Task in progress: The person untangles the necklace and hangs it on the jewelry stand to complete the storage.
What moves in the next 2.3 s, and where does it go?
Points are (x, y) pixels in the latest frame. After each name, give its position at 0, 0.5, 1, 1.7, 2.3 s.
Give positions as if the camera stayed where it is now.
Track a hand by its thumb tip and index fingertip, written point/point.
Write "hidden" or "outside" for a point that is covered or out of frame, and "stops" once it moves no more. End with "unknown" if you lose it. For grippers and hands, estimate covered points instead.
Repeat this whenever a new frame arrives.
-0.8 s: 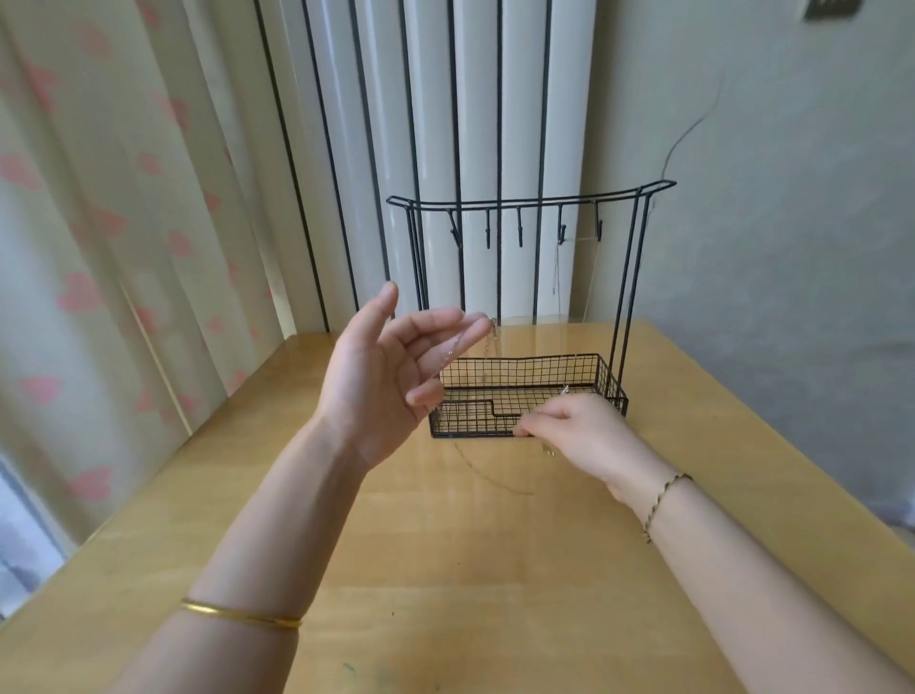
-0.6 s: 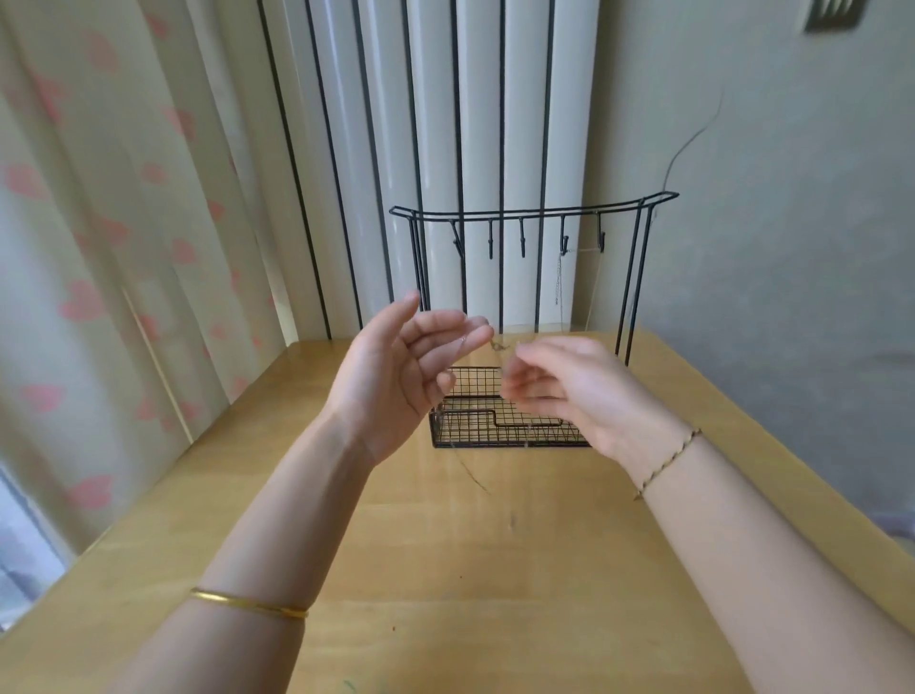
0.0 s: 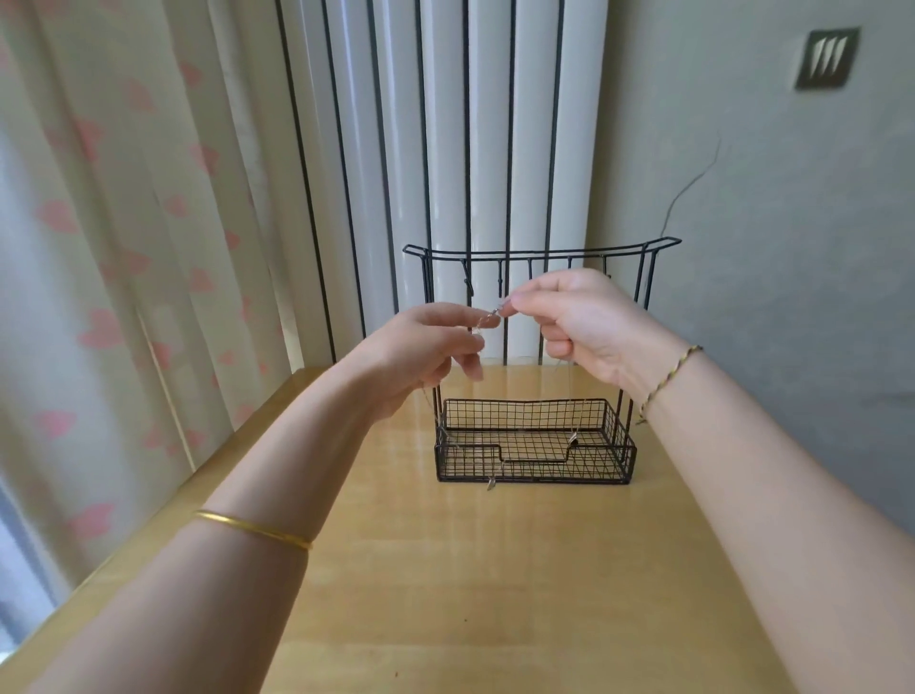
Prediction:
thin silver necklace with pendant: (495, 315) (491, 313) (493, 273) (494, 281) (493, 294)
left hand: (478, 339)/(497, 328) (467, 318)/(467, 320) (457, 274)/(464, 278) (448, 273)/(465, 270) (455, 299)/(467, 295)
right hand: (512, 299)/(502, 311) (532, 303)/(531, 311) (541, 273)/(533, 281) (559, 270)/(548, 269) (554, 289)/(545, 288)

